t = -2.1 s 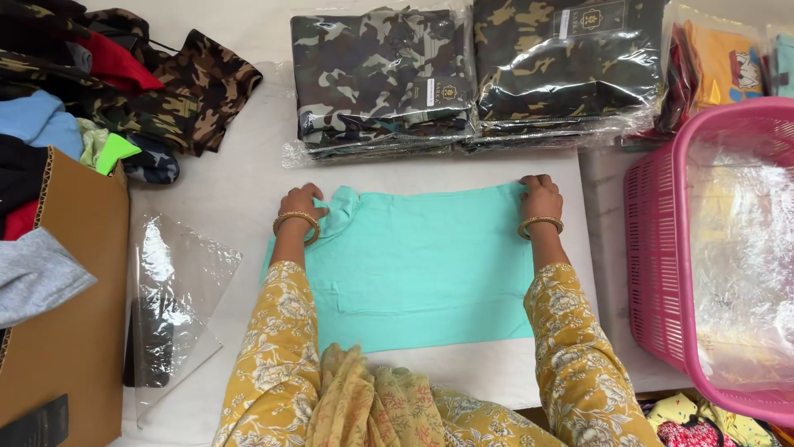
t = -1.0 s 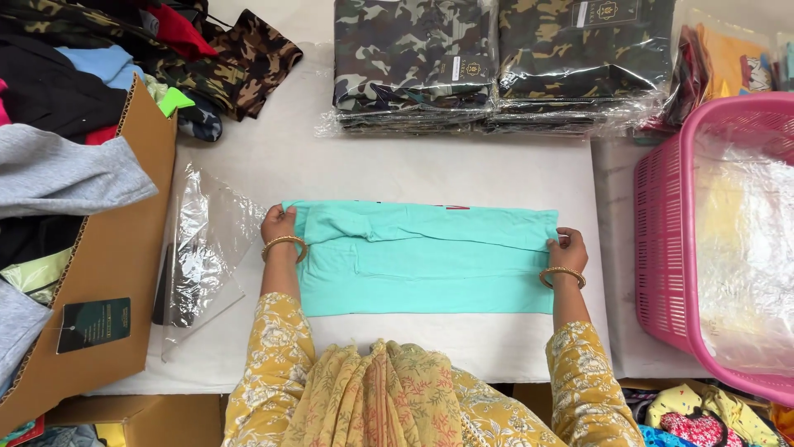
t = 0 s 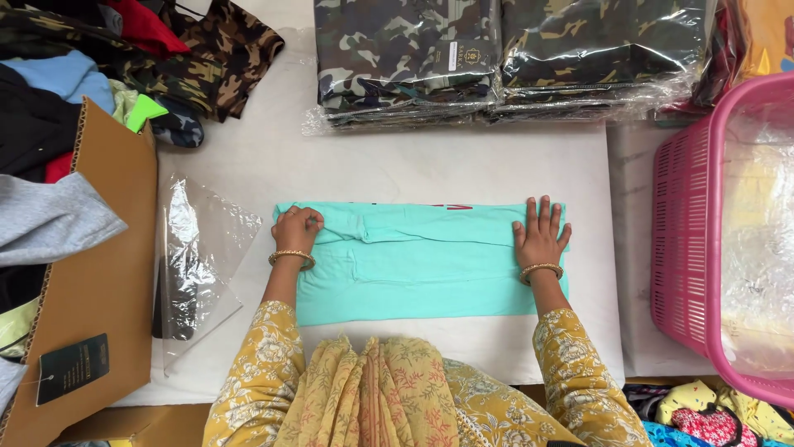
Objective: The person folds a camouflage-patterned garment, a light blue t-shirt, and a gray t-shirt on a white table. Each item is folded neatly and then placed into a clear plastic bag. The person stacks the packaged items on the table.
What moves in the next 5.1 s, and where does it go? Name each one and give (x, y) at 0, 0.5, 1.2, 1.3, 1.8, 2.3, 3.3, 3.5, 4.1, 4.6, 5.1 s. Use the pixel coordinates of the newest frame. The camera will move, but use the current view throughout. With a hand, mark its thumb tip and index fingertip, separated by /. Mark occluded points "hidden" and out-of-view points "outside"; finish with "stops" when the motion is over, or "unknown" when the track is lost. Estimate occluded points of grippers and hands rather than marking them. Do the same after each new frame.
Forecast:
turquoise printed t-shirt: (422, 261) (420, 254) (419, 240) (421, 245) (413, 258) (425, 265) (425, 247) (427, 249) (427, 257) (422, 259) (422, 266)
left hand: (321, 228)/(318, 219) (313, 229)/(307, 223) (322, 204)/(312, 195) (313, 225)/(310, 217) (337, 230)/(338, 212) (327, 221)/(310, 194) (293, 303)/(291, 292) (296, 280)/(285, 268) (288, 263)/(295, 246) (304, 255)/(298, 239) (292, 254)/(291, 244)
right hand: (517, 222)/(532, 199) (516, 217)/(531, 195) (521, 210)/(537, 187) (519, 212)/(535, 188) (435, 231)/(444, 199) (540, 223)/(553, 200) (523, 279)/(534, 253) (525, 281)/(537, 255) (341, 315)/(320, 298) (341, 263)/(337, 243) (328, 301)/(317, 287)

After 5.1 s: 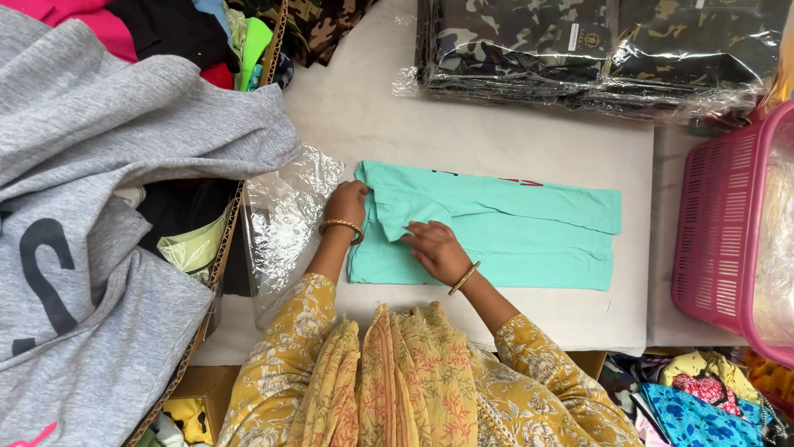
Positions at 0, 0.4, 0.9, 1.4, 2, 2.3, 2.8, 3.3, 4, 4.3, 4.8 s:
turquoise printed t-shirt: (484, 232) (488, 233) (494, 241) (477, 241) (462, 241) (465, 237) (462, 228) (447, 227) (450, 228) (458, 218) (422, 216)
left hand: (366, 200)/(367, 190) (414, 223)/(411, 204) (408, 194)/(397, 161) (433, 226)/(432, 194) (595, 321)/(622, 310) (589, 306)/(603, 297) (581, 325)/(592, 302) (571, 299)/(572, 288) (569, 295)/(578, 288) (576, 287)/(562, 279) (386, 254)/(375, 250)
right hand: (414, 249)/(405, 234) (430, 240)/(421, 228) (434, 251)/(433, 223) (559, 235)/(578, 214) (620, 224)/(627, 200) (621, 217)/(634, 209) (589, 191)/(589, 188) (575, 200)/(576, 195) (588, 197)/(593, 193) (592, 185)/(590, 183) (404, 152)/(400, 144)

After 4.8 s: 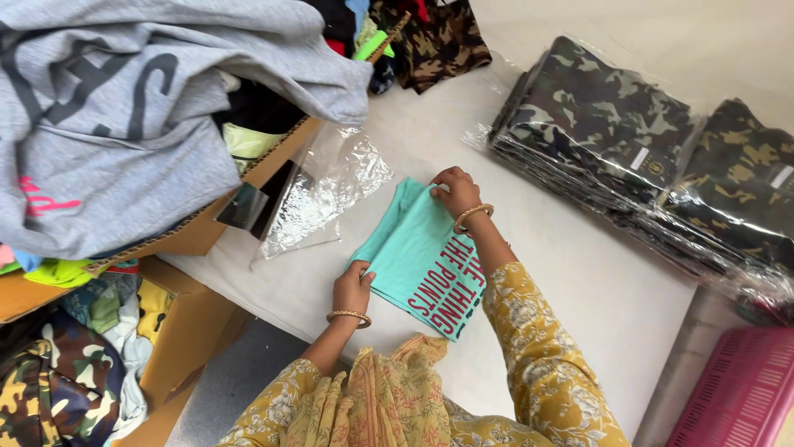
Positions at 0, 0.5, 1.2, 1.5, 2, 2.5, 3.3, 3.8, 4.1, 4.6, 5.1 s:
turquoise printed t-shirt: (424, 258) (432, 270) (528, 256) (514, 270) (482, 291) stops
clear plastic bag: hidden hidden hidden hidden hidden hidden outside outside (524, 303) (421, 245) (417, 241)
left hand: (376, 275)/(369, 267) (369, 273)/(358, 268) (489, 217)/(509, 210) (440, 294)/(454, 292) (406, 301)/(414, 293) (427, 315)/(443, 294) (463, 363)/(477, 351) (442, 326)/(450, 310) (436, 292)/(427, 261) (356, 251)/(364, 230) (455, 344)/(466, 320)
right hand: (434, 194)/(434, 186) (425, 194)/(429, 184) (607, 289)/(618, 280) (547, 359)/(555, 351) (515, 365)/(511, 354) outside outside (678, 438)/(685, 438) (467, 322)/(469, 323) (496, 330)/(504, 319) (494, 317)/(508, 319)

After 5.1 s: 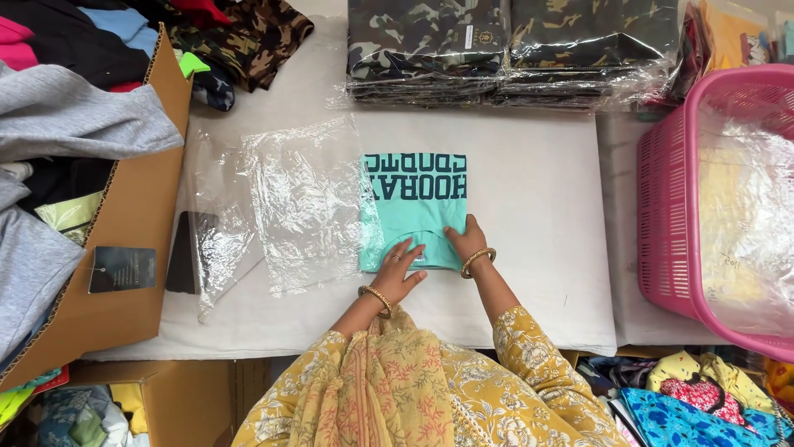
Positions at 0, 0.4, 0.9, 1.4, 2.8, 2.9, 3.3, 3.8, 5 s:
turquoise printed t-shirt: (413, 212) (407, 213) (404, 195) (505, 207) (461, 279) (462, 280) (458, 276) (481, 240) (447, 220)
clear plastic bag: (310, 205) (310, 205) (310, 205) (327, 201) (433, 184) (435, 186) (447, 189) (484, 196) (436, 188)
left hand: (420, 271)/(418, 246) (373, 254)/(349, 243) (416, 269)/(414, 248) (393, 264)/(381, 233) (401, 247)/(407, 244) (404, 241)/(408, 240) (425, 241)/(446, 224) (462, 253)/(494, 232) (442, 257)/(457, 239)
right hand: (447, 230)/(462, 224) (441, 233)/(444, 202) (394, 223)/(410, 214) (512, 225)/(514, 216) (498, 313)/(480, 300) (500, 315)/(480, 302) (479, 300)/(467, 286) (483, 245)/(479, 232) (450, 251)/(451, 242)

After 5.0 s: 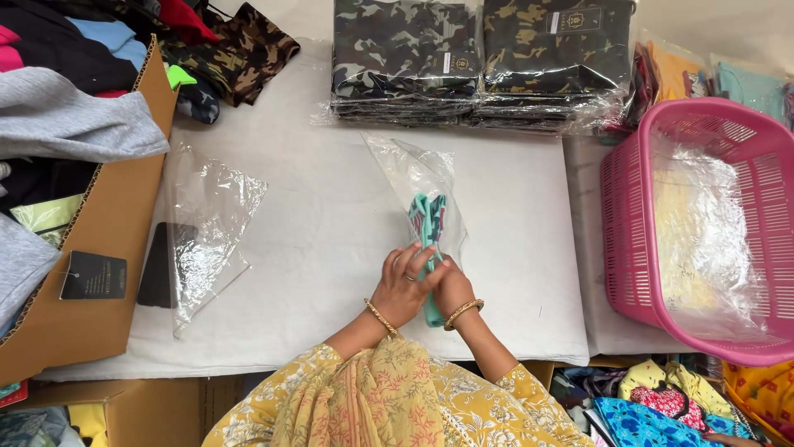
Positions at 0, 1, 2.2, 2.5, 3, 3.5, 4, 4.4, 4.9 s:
turquoise printed t-shirt: (429, 242) (416, 219) (415, 221) (412, 226) (413, 207) (413, 207) (369, 196) (403, 217) (407, 219)
clear plastic bag: (422, 211) (414, 208) (415, 223) (412, 229) (416, 215) (418, 219) (369, 204) (403, 222) (405, 233)
left hand: (425, 278)/(440, 260) (447, 289)/(455, 264) (414, 327)/(411, 307) (428, 322)/(428, 286) (419, 322)/(418, 287) (388, 257)/(379, 253) (369, 219)/(358, 188) (450, 279)/(439, 242) (367, 279)/(360, 243)
right hand: (431, 273)/(433, 265) (444, 234)/(429, 224) (423, 280)/(413, 250) (426, 273)/(416, 250) (425, 258)/(416, 229) (462, 311)/(449, 303) (414, 277)/(407, 254) (492, 268)/(475, 264) (403, 247)/(404, 221)

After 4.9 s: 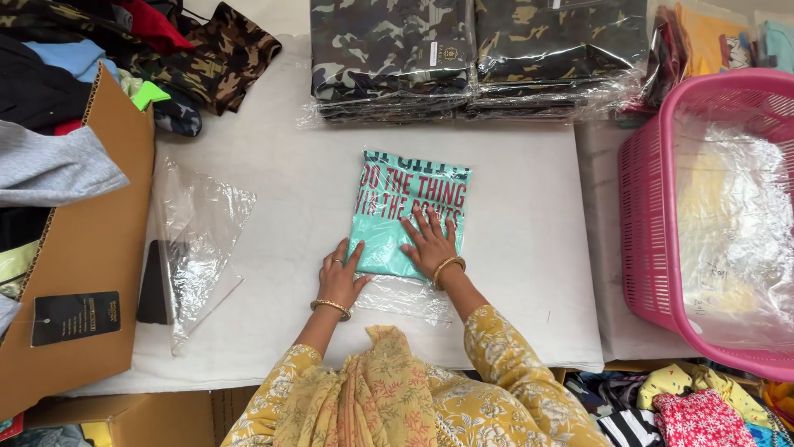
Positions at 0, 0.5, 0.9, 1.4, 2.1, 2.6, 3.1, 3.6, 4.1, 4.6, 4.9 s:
turquoise printed t-shirt: (408, 215) (409, 253) (401, 204) (399, 221) (399, 243) (400, 242) (391, 245) (467, 213) (396, 226) (311, 212) (210, 41)
clear plastic bag: (407, 230) (409, 263) (402, 215) (398, 230) (399, 244) (400, 242) (391, 245) (467, 213) (396, 226) (311, 212) (210, 41)
brown camouflage garment: (227, 57) (227, 57) (227, 57) (227, 57) (227, 57) (227, 57) (227, 57) (227, 57) (227, 57) (209, 58) (171, 103)
left hand: (369, 277)/(361, 241) (357, 311)/(355, 298) (346, 282)/(346, 257) (345, 293)/(351, 287) (355, 273)/(346, 277) (355, 270)/(343, 270) (357, 262)/(357, 267) (318, 272)/(324, 272) (259, 152)/(248, 129) (208, 121)/(213, 111) (188, 162)/(189, 167)
right hand: (404, 244)/(405, 217) (454, 303)/(459, 304) (458, 285)/(465, 269) (450, 294)/(448, 288) (449, 277)/(456, 272) (426, 291)/(425, 262) (410, 296)/(406, 272) (512, 236)/(510, 227) (434, 241)/(437, 239) (346, 211)/(346, 206) (236, 65)/(229, 48)

